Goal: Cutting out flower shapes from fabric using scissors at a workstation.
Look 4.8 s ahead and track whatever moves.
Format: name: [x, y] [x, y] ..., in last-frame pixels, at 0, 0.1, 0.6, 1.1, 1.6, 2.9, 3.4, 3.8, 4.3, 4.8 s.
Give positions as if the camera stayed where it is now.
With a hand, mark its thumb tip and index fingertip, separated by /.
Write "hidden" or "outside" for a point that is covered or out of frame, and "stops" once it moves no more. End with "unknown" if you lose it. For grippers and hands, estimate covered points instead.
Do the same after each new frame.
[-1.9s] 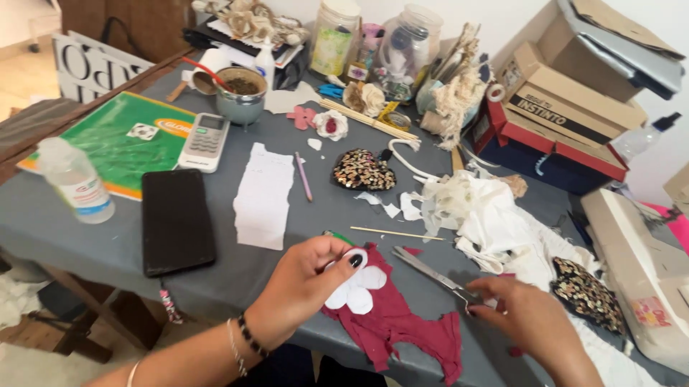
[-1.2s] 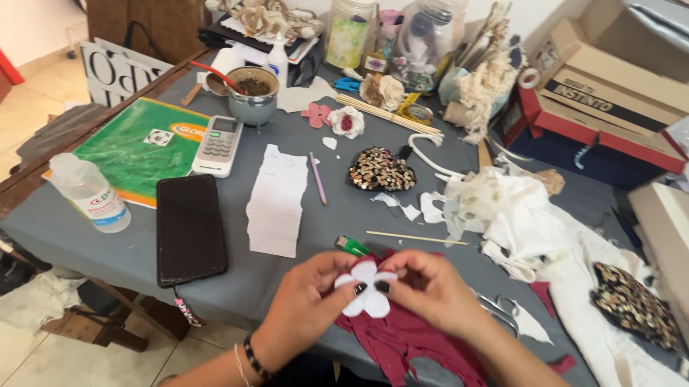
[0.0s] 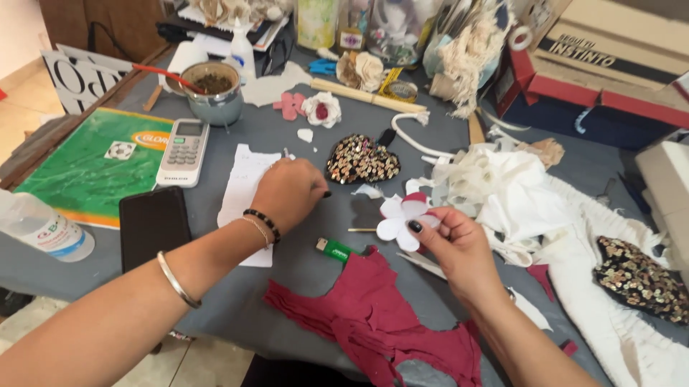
white paper flower template: [405, 221] [400, 223] [382, 234] [398, 212] [391, 218] [393, 225] [424, 265] [423, 308] [414, 319] outside
burgundy fabric flower: [415, 201] [409, 201] [384, 208] [330, 205] [297, 240] [292, 234] stops
large burgundy fabric remnant: [377, 317] [377, 317] [377, 317] [377, 317] [377, 317] [377, 317] [389, 319] [368, 316] [355, 304] [380, 304]
left hand: [322, 190]/[320, 193] [328, 186]/[332, 181] [365, 229]/[376, 218] [318, 212]/[327, 196] [282, 232]/[303, 198] [321, 275]/[304, 276] [371, 335]/[383, 309] [325, 336]/[340, 329] [249, 259]/[258, 267] [362, 308]/[355, 329]
right hand: [413, 226]/[418, 217] [412, 228]/[415, 218] [399, 236]/[407, 216] [426, 217]/[426, 204] [418, 221]/[419, 207] [422, 220]/[419, 207] [432, 270]/[429, 247] [441, 301]/[436, 278] [440, 305]/[437, 285] [430, 363]/[414, 361]

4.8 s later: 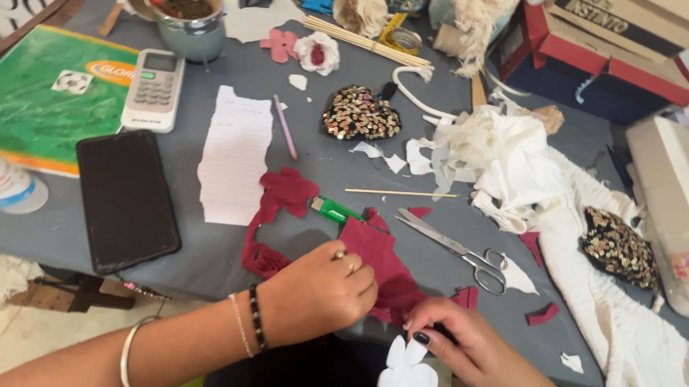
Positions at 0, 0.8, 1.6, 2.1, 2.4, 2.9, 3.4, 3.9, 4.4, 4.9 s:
white paper flower template: [408, 368] [441, 368] [361, 290] [369, 293] [376, 290] [367, 287] stops
large burgundy fabric remnant: [382, 274] [374, 303] [377, 323] [400, 325] stops
left hand: [359, 277]/[350, 298] [346, 330]/[350, 322] [356, 363]/[356, 356] [358, 326]/[373, 298] [373, 328]/[382, 304] [373, 328]/[384, 307] [373, 328]/[381, 302] [370, 322]/[383, 297] [372, 324]/[381, 307] [368, 335]/[382, 308]
right hand: [429, 333]/[411, 330] [455, 336]/[430, 340] [390, 275]/[387, 269] [396, 285]/[394, 274] [406, 270]/[403, 261] [390, 289]/[394, 280] [388, 282]/[395, 284] [388, 275]/[394, 275] [377, 244]/[367, 238] [306, 158]/[309, 154]

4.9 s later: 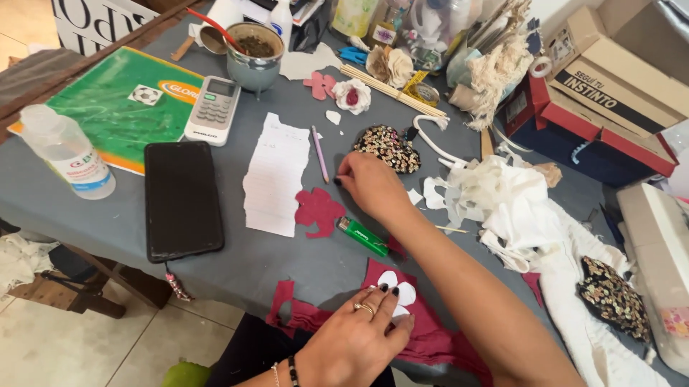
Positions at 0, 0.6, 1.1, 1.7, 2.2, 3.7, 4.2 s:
white paper flower template: [392, 292] [398, 290] [397, 297] [396, 300] [395, 306] [399, 302] [399, 308]
large burgundy fabric remnant: [425, 333] [425, 333] [425, 333] [389, 330] [382, 327] [374, 323] [371, 327]
left hand: [392, 339]/[405, 316] [378, 336]/[401, 320] [377, 328]/[405, 316] [378, 284]/[380, 270] [383, 289]/[392, 277] [392, 296]/[384, 273] [385, 297]/[395, 276]
right hand: [342, 179]/[344, 175] [427, 256]/[406, 245] [414, 299]/[412, 300] [416, 312]/[411, 310] [408, 316]/[400, 307] [419, 307]/[416, 306] [408, 322]/[424, 308]

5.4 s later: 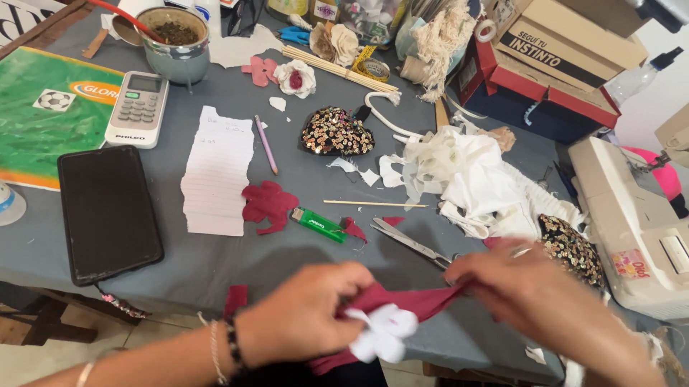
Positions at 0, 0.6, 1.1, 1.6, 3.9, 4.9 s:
metal scissors: [422, 249] [426, 252] [428, 257] [551, 337] hidden hidden
white paper flower template: [380, 331] [335, 330] [352, 362] [412, 330] [400, 309] [391, 322]
large burgundy fabric remnant: [393, 306] [339, 283] [348, 300] [385, 297] [397, 284] [394, 293]
left hand: [357, 325]/[366, 306] [316, 353]/[315, 316] [360, 370]/[366, 362] [422, 345]/[423, 304] [414, 317]/[422, 296] [397, 330]/[414, 300]
right hand: [469, 286]/[452, 279] [462, 283]/[444, 258] [470, 295]/[453, 263] [537, 369]/[505, 375] unknown

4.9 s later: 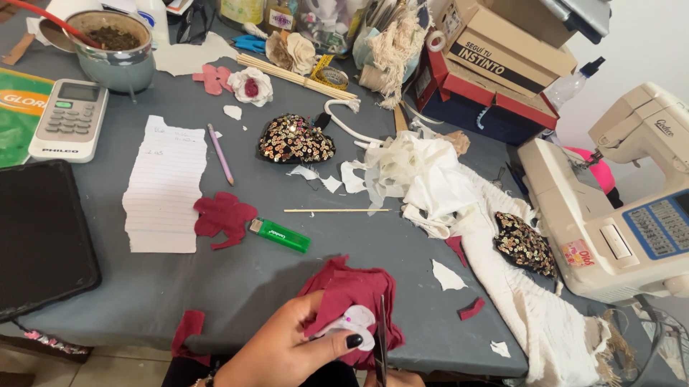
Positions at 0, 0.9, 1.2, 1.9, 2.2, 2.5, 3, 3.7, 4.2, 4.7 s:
metal scissors: hidden hidden hidden [407, 319] [400, 318] [416, 292] [466, 272] [454, 199] [438, 190] [437, 195]
white paper flower template: [351, 327] [337, 325] [337, 336] [329, 329] [328, 344] [353, 301] [412, 262] [378, 214] [363, 216] [351, 213]
large burgundy fabric remnant: [353, 296] [345, 286] [358, 288] [358, 297] [356, 304] [379, 280] [434, 257] [409, 266] [410, 279] [397, 296]
small burgundy fabric square: hidden hidden hidden hidden hidden hidden hidden [365, 210] [361, 225] [351, 221]
left hand: [357, 333]/[374, 302] [339, 307]/[353, 291] [344, 301]/[362, 274] [345, 309]/[356, 286] [348, 327]/[370, 310] [375, 292]/[398, 279] [430, 267]/[452, 247] [383, 193]/[389, 170] [358, 206]/[357, 195] [346, 204]/[356, 195]

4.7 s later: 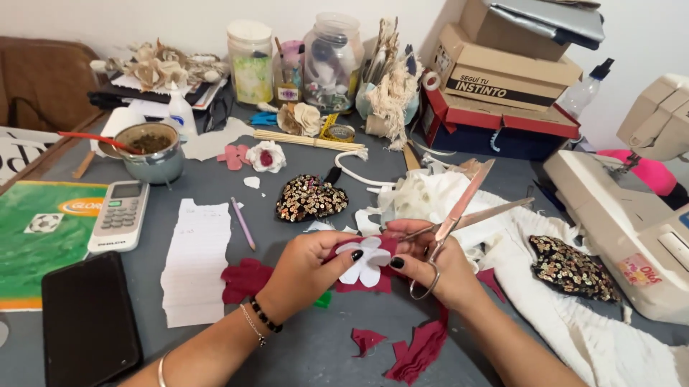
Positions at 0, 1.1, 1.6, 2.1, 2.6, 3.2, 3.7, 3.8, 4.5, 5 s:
metal scissors: [445, 231] [444, 242] [439, 235] [422, 233] [381, 248] [380, 248] [382, 251] [385, 251] [384, 248] [382, 245]
white paper flower template: [363, 261] [373, 287] [364, 254] [343, 215] [357, 192] [356, 198] [357, 200] [359, 201] [348, 197] [345, 197]
large burgundy fabric remnant: [422, 342] [418, 338] [418, 342] [383, 258] [370, 258] stops
small burgundy fabric square: [364, 269] [376, 285] [364, 246] [346, 211] [356, 185] [352, 190] [353, 191] [355, 192] [348, 188] [347, 188]
left hand: [355, 253]/[365, 243] [371, 295]/[378, 284] [365, 259]/[371, 249] [335, 218]/[341, 207] [348, 199]/[351, 185] [345, 207]/[349, 195] [344, 207]/[348, 194] [346, 209]/[351, 195] [338, 203]/[344, 186] [334, 201]/[337, 169]
right hand: [394, 261]/[390, 228] [389, 266]/[391, 253] [385, 257]/[389, 244] [418, 244]/[392, 265] [371, 281]/[377, 293] [374, 278]/[380, 293] [378, 286]/[380, 297] [381, 282]/[382, 296] [381, 283]/[393, 293] [382, 285]/[395, 297]

